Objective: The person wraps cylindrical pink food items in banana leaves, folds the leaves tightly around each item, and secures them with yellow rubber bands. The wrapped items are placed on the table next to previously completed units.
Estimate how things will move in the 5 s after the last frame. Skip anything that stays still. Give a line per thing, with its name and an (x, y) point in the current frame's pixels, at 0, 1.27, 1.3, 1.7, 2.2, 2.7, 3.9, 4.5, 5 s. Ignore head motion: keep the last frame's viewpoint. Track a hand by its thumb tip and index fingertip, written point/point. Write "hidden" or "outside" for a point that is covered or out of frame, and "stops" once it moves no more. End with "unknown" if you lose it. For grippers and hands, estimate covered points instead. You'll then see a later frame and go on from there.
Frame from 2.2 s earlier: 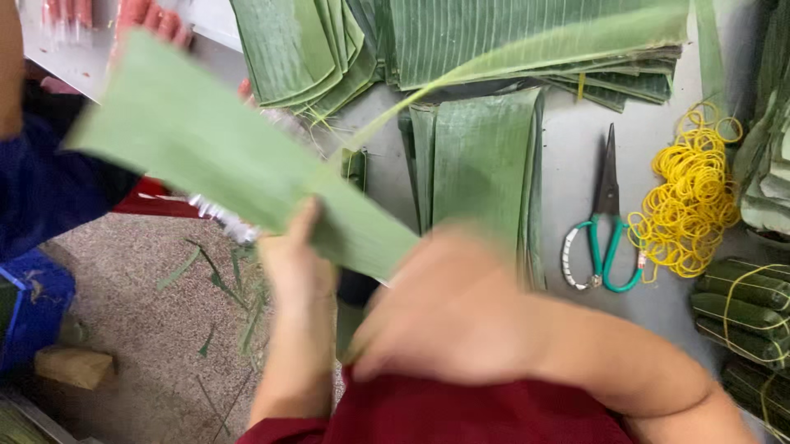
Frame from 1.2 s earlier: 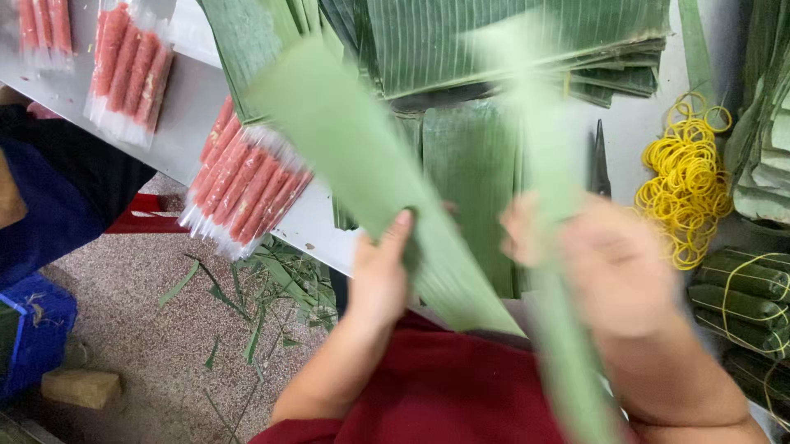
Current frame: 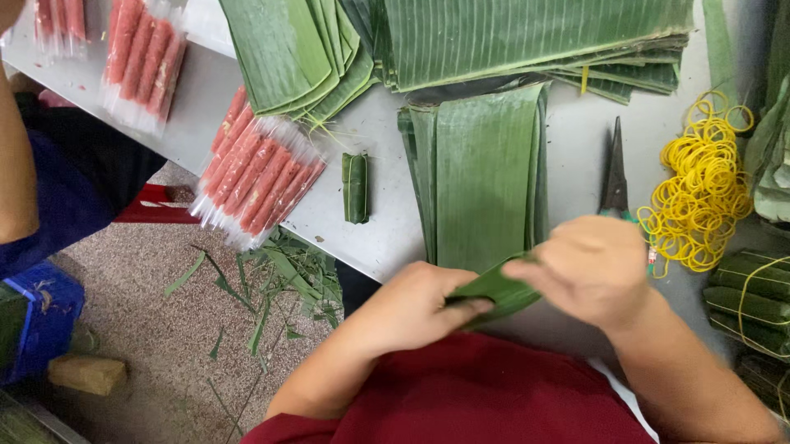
narrow banana leaf piece: (496, 291) (485, 195) (485, 195) (485, 195) (491, 190) (487, 180) (473, 217) stops
pink meat stick in plastic: hidden (438, 236) (438, 237) (482, 228) (484, 232) hidden hidden hidden hidden
left hand: (482, 311)/(479, 303) (415, 241)/(420, 219) (417, 239)/(424, 219) (449, 229)/(439, 231) (472, 256)/(472, 230) (470, 223)/(460, 205) (465, 292)/(479, 265) (454, 304)/(470, 272) (456, 301)/(461, 268)
right hand: (504, 269)/(541, 261) (491, 252)/(484, 240) (493, 252)/(489, 247) (514, 229)/(534, 242) (504, 256)/(498, 236) (490, 225)/(494, 202) (495, 257)/(481, 222) (500, 294)/(484, 225) (494, 287)/(483, 224)

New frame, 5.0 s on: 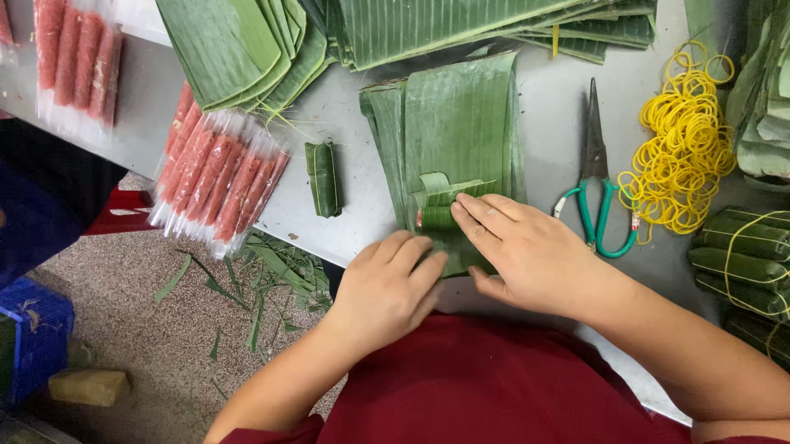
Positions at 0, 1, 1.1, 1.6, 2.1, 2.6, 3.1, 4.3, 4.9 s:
banana leaf wrapper: (459, 138) (459, 138) (459, 138) (459, 138) (465, 141) (461, 184) (460, 181) (447, 100) (458, 207)
left hand: (438, 290)/(439, 255) (434, 280)/(444, 246) (438, 276)/(450, 241) (449, 264)/(453, 210) (444, 250)/(458, 225) (457, 206)/(448, 180) (448, 191)/(443, 175) (444, 123)/(432, 75) (463, 236)/(459, 176)
right hand: (476, 272)/(459, 207) (478, 276)/(461, 207) (478, 275)/(462, 207) (481, 278)/(465, 211) (487, 273)/(465, 211) (474, 237)/(468, 201) (471, 200)/(467, 176) (464, 119)/(462, 75) (494, 202)/(477, 149)

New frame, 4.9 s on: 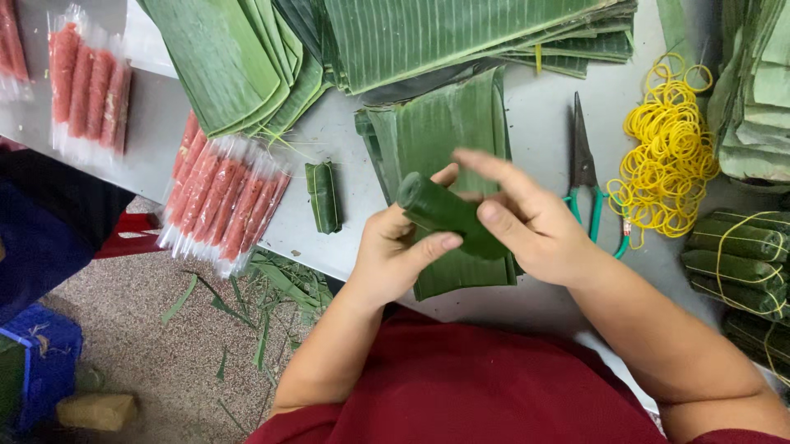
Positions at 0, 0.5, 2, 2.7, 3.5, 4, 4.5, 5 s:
banana leaf wrapper: (452, 217) (460, 260) (457, 263) (496, 296) (476, 279) (476, 271) (469, 318) (431, 242)
yellow rubber band: hidden hidden hidden hidden hidden (583, 188) (503, 246) (422, 248)
left hand: (457, 244)/(452, 187) (460, 267)/(456, 205) (465, 307)/(458, 218) (496, 341)/(480, 250) (489, 336)/(457, 224) (487, 328)/(455, 220) (472, 371)/(462, 249) (439, 297)/(420, 199)
right hand: (485, 211)/(467, 161) (481, 308)/(456, 237) (478, 314)/(459, 258) (497, 258)/(480, 248) (618, 198)/(630, 192) (588, 198)/(592, 191) (523, 235)/(509, 249) (454, 299)/(461, 295)

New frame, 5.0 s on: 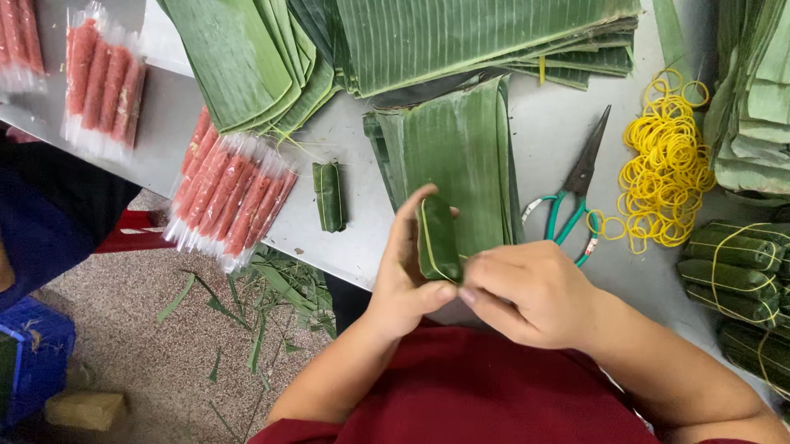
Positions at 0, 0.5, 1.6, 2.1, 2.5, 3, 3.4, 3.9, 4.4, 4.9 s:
banana leaf wrapper: (439, 241) (420, 268) (432, 291) (364, 197) stops
yellow rubber band: (431, 247) (423, 283) (442, 291) (364, 196) stops
large banana leaf sheet: (488, 37) (488, 37) (488, 37) (486, 34) (509, 52) (547, 83) (502, 92) (563, 81) (529, 23) (534, 50)
torn banana leaf strip: hidden hidden hidden hidden hidden hidden hidden (123, 177) (152, 260) (478, 301)
left hand: (447, 294)/(429, 199) (465, 302)/(370, 225) (430, 333)/(429, 224) (357, 242)/(338, 181) (410, 256)/(416, 219) (362, 120)/(410, 90) (383, 104)/(413, 91) (148, 161)/(151, 163) (200, 263)/(163, 231) (421, 210)/(457, 213)
right hand: (461, 297)/(468, 293) (502, 285)/(463, 251) (465, 241)/(455, 239) (464, 78)/(478, 14) unknown

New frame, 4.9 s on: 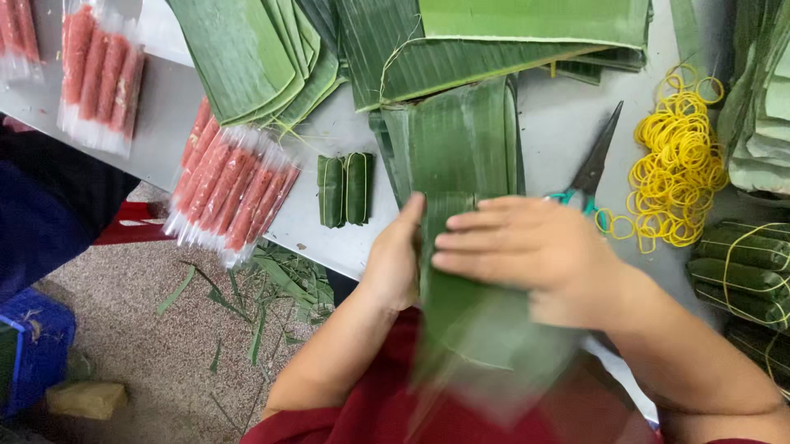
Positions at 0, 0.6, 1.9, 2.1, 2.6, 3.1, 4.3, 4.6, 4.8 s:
torn banana leaf strip: (475, 296) (455, 292) (458, 179) (458, 179) (460, 182) (456, 182) (449, 143) (439, 131) (448, 162)
pink meat stick in plastic: hidden hidden (440, 241) (457, 244) (452, 238) hidden hidden hidden hidden
left hand: (418, 204)/(455, 207) (467, 313)/(463, 286) (402, 244)/(409, 229) (414, 244)/(413, 240) (443, 274)/(438, 244) (443, 256)/(438, 231) (439, 172)/(432, 155) (454, 273)/(461, 244) (454, 286)/(464, 250)
right hand: (485, 277)/(451, 249) (467, 240)/(495, 235) (479, 253)/(483, 247) (497, 243)/(512, 256) (476, 278)/(467, 243) (476, 253)/(476, 233) (470, 180)/(463, 155) (469, 166)/(459, 133) (477, 198)/(467, 168)

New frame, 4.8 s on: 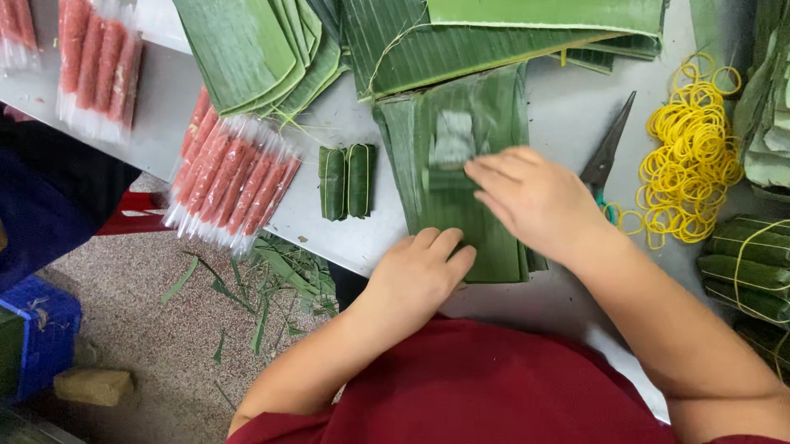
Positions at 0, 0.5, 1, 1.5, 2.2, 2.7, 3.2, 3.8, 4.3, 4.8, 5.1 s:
torn banana leaf strip: (452, 160) (459, 208) (457, 198) (460, 179) (462, 168) hidden hidden hidden hidden hidden hidden
banana leaf wrapper: (472, 210) (472, 210) (472, 210) (470, 210) (469, 193) (460, 164) (460, 135) (461, 185) (462, 257) (476, 273) (455, 257)
left hand: (457, 287)/(468, 250) (449, 284)/(447, 276) (446, 271)/(462, 244) (460, 220)/(456, 173) (459, 199)/(454, 180) (446, 166)/(437, 145) (450, 150)/(445, 116) (462, 209)/(455, 159) (462, 255)/(469, 208) (473, 315)/(467, 196) (462, 284)/(463, 204)
right hand: (481, 197)/(471, 167) (489, 283)/(479, 218) (505, 293)/(479, 218) (485, 231)/(489, 202) (482, 211)/(482, 188) (482, 169)/(485, 150) (489, 152)/(481, 123) (511, 198)/(509, 140) (480, 293)/(470, 235) (492, 309)/(482, 233) (467, 309)/(462, 238)

